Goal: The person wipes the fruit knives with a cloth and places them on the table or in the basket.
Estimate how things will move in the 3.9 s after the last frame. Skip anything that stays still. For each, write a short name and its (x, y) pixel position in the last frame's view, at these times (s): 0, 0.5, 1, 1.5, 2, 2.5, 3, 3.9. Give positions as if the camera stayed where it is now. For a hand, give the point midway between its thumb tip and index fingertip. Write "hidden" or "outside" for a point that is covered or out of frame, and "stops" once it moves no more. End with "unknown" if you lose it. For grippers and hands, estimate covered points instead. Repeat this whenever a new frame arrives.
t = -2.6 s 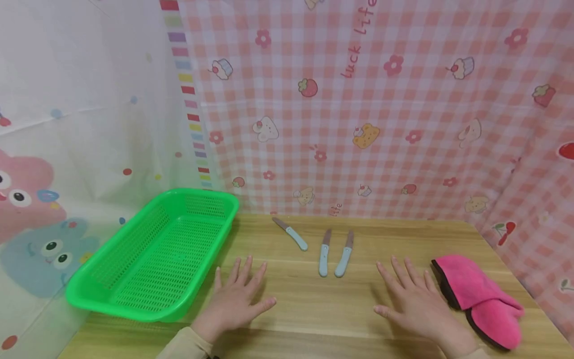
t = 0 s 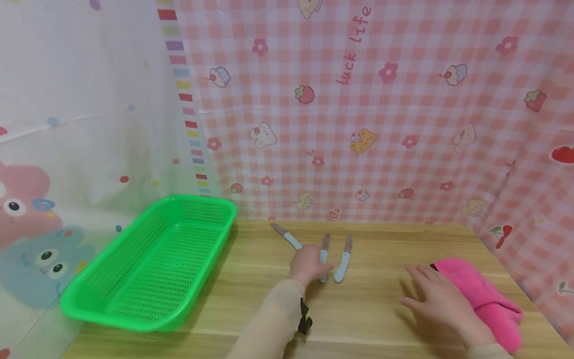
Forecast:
fruit knife with light blue handle: (324, 255) (324, 255) (324, 257) (324, 257) (322, 256) (318, 253) (318, 252) (309, 247)
pink cloth with black trim: (481, 298) (481, 298) (481, 298) (481, 298) (481, 298) (464, 299) (461, 299) (426, 285)
left hand: (324, 258) (320, 261) (316, 262) (316, 261) (313, 259) (315, 256) (313, 253) (305, 248)
right hand: (395, 278) (411, 271) (425, 264) (434, 261) (441, 261) (447, 267) (443, 273) (412, 260)

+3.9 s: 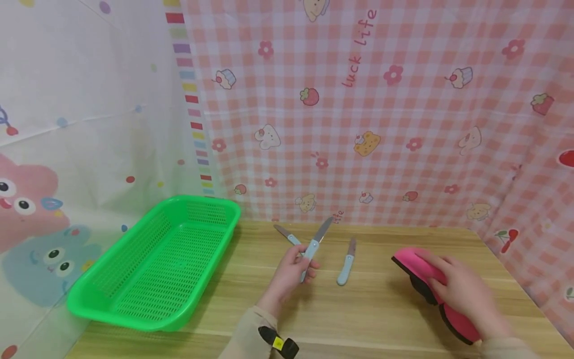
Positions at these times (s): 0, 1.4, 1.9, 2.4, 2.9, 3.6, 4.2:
pink cloth with black trim: (432, 287) (341, 269) (345, 262) (358, 252) (366, 253) (354, 260) (339, 268)
left hand: (309, 250) (316, 255) (317, 257) (317, 258) (313, 255) stops
right hand: (416, 263) (328, 250) (334, 243) (346, 232) (357, 228) (345, 238) (326, 248)

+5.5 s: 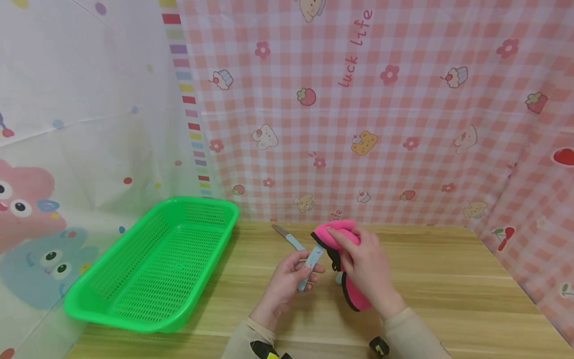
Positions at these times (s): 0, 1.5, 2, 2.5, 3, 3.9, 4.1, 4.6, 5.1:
fruit knife with light blue handle: (317, 252) (315, 253) (312, 250) (310, 256) (312, 258) (318, 255) (318, 256) (316, 255) (305, 246)
pink cloth with black trim: (343, 258) (362, 253) (357, 260) (336, 271) (335, 271) (353, 256) (359, 256) (369, 260) (371, 262)
left hand: (313, 256) (309, 257) (307, 255) (309, 254) (312, 255) (314, 259) (313, 260) (310, 258) (300, 248)
right hand: (332, 237) (357, 227) (350, 235) (327, 249) (325, 247) (345, 231) (351, 230) (362, 231) (365, 232)

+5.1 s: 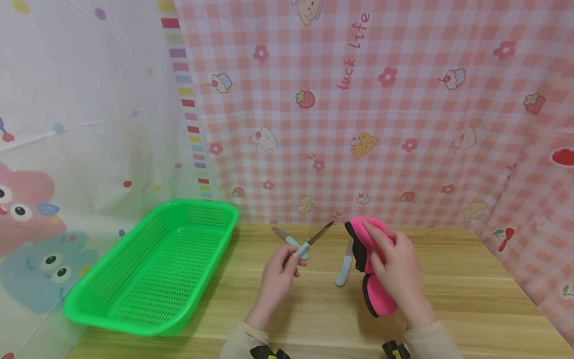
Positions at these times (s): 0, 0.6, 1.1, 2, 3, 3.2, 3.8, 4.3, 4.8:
pink cloth with black trim: (370, 263) (356, 267) (335, 281) (344, 275) (371, 266) (373, 267) (362, 270) (334, 284) (333, 285)
right hand: (365, 233) (348, 241) (325, 252) (336, 248) (367, 236) (369, 236) (357, 240) (326, 254) (324, 255)

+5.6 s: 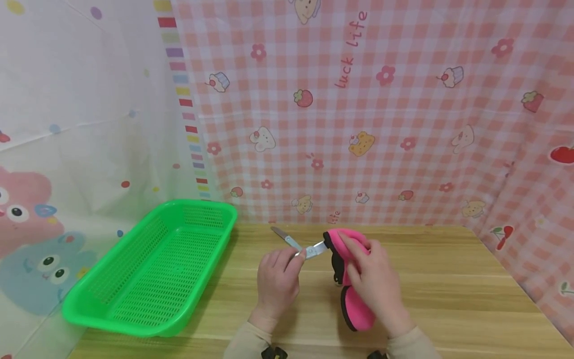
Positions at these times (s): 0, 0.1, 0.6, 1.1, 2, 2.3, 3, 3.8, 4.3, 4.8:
pink cloth with black trim: (349, 275) (350, 275) (358, 273) (367, 272) (358, 278) (343, 286) (335, 288) (356, 279) (372, 278) (381, 278)
right hand: (343, 245) (344, 245) (352, 242) (362, 239) (351, 245) (335, 252) (326, 255) (349, 247) (367, 245) (376, 245)

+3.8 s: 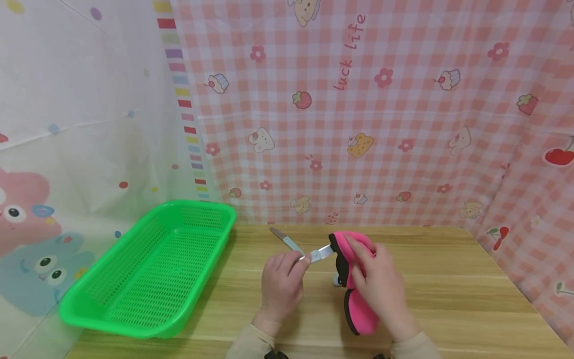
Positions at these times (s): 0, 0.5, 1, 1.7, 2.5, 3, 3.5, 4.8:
fruit knife with light blue handle: (316, 256) (316, 258) (309, 248) (267, 219) (194, 211) (183, 226) (176, 239) (174, 260)
pink cloth with black trim: (354, 279) (370, 278) (380, 279) (380, 279) (387, 276) (388, 277) (391, 275) (393, 276)
left hand: (304, 256) (304, 257) (297, 248) (257, 222) (191, 213) (184, 226) (173, 240) (174, 251)
right hand: (347, 247) (365, 246) (374, 245) (375, 245) (382, 243) (383, 244) stops

